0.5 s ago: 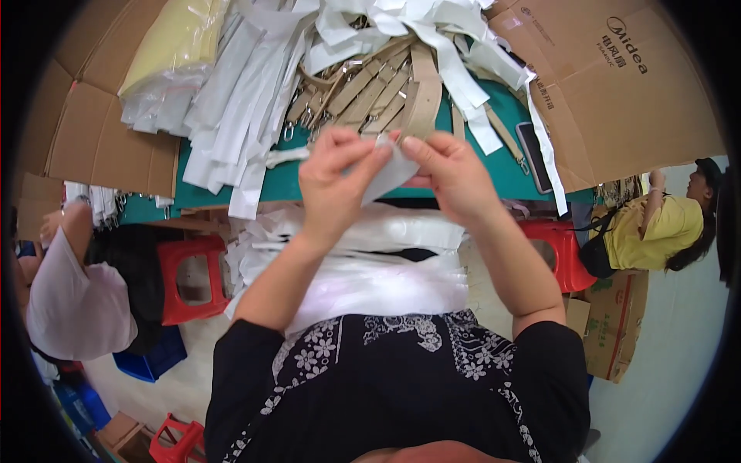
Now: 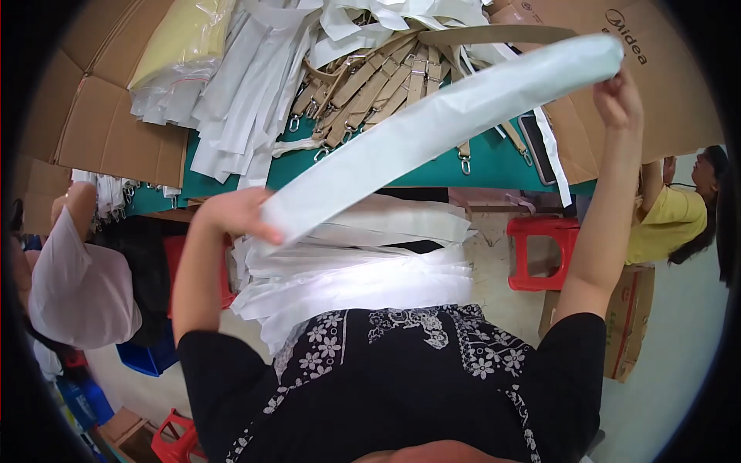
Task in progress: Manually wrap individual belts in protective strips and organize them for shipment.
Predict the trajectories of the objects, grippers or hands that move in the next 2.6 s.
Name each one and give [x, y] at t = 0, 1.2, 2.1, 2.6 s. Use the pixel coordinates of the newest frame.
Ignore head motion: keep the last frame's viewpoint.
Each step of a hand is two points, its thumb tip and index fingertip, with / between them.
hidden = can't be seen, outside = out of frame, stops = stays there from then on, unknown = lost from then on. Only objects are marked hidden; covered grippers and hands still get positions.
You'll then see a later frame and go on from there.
tan strap with metal clasps: [500, 34] [370, 159] [324, 203] [294, 202]
white protective sleeve: [434, 125] [279, 230] [257, 239] [270, 238]
left hand: [273, 246]/[282, 226] [268, 216]/[278, 218] [248, 223]/[251, 232] [259, 220]/[261, 222]
right hand: [613, 57]/[604, 45] [411, 122]/[415, 113] [392, 147]/[369, 144] [368, 147]/[338, 138]

